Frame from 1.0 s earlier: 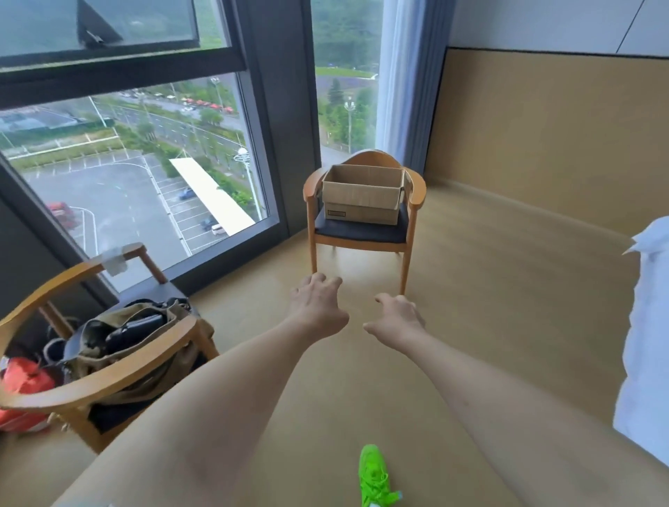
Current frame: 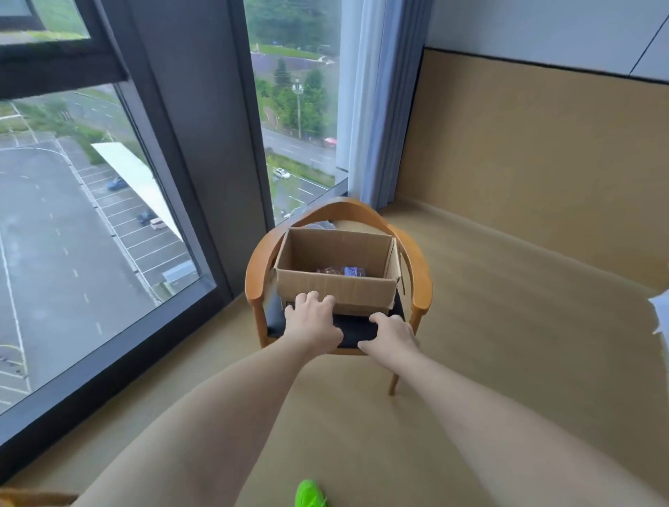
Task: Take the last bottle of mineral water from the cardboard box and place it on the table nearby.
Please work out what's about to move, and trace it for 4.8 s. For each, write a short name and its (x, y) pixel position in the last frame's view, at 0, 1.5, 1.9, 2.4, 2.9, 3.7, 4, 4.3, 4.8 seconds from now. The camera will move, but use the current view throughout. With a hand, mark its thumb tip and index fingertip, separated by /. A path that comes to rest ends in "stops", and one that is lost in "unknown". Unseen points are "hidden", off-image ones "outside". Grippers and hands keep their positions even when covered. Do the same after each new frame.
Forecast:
clear water bottle with blue cap: (344, 272) (344, 272) (339, 290) (330, 259) (265, 221) outside hidden hidden hidden
left hand: (333, 329)/(330, 307) (317, 280)/(311, 272) (317, 283)/(312, 278) (309, 249)/(304, 242) (232, 219)/(214, 210) unknown
right hand: (359, 340)/(369, 317) (341, 284)/(341, 269) (340, 297)/(341, 289) (323, 268)/(334, 259) (257, 232)/(266, 218) outside unknown

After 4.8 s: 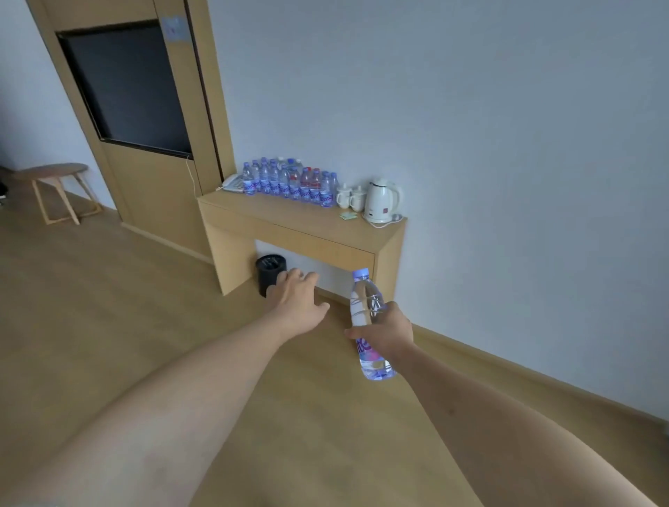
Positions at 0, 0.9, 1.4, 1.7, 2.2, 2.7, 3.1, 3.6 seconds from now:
clear water bottle with blue cap: (370, 325) (287, 202) (261, 181) (247, 180) (244, 177) (255, 181) stops
left hand: (327, 300)/(314, 279) (259, 195)/(254, 186) (239, 177)/(233, 171) (226, 176)/(222, 171) (226, 174)/(224, 170) (236, 173)/(236, 170) (242, 177)/(244, 175) (243, 178)/(244, 176)
right hand: (346, 331)/(375, 315) (273, 204)/(291, 200) (249, 183)/(264, 177) (236, 180)/(250, 176) (234, 177)/(248, 175) (247, 182)/(261, 178) (255, 185)/(266, 179) (255, 181)/(264, 179)

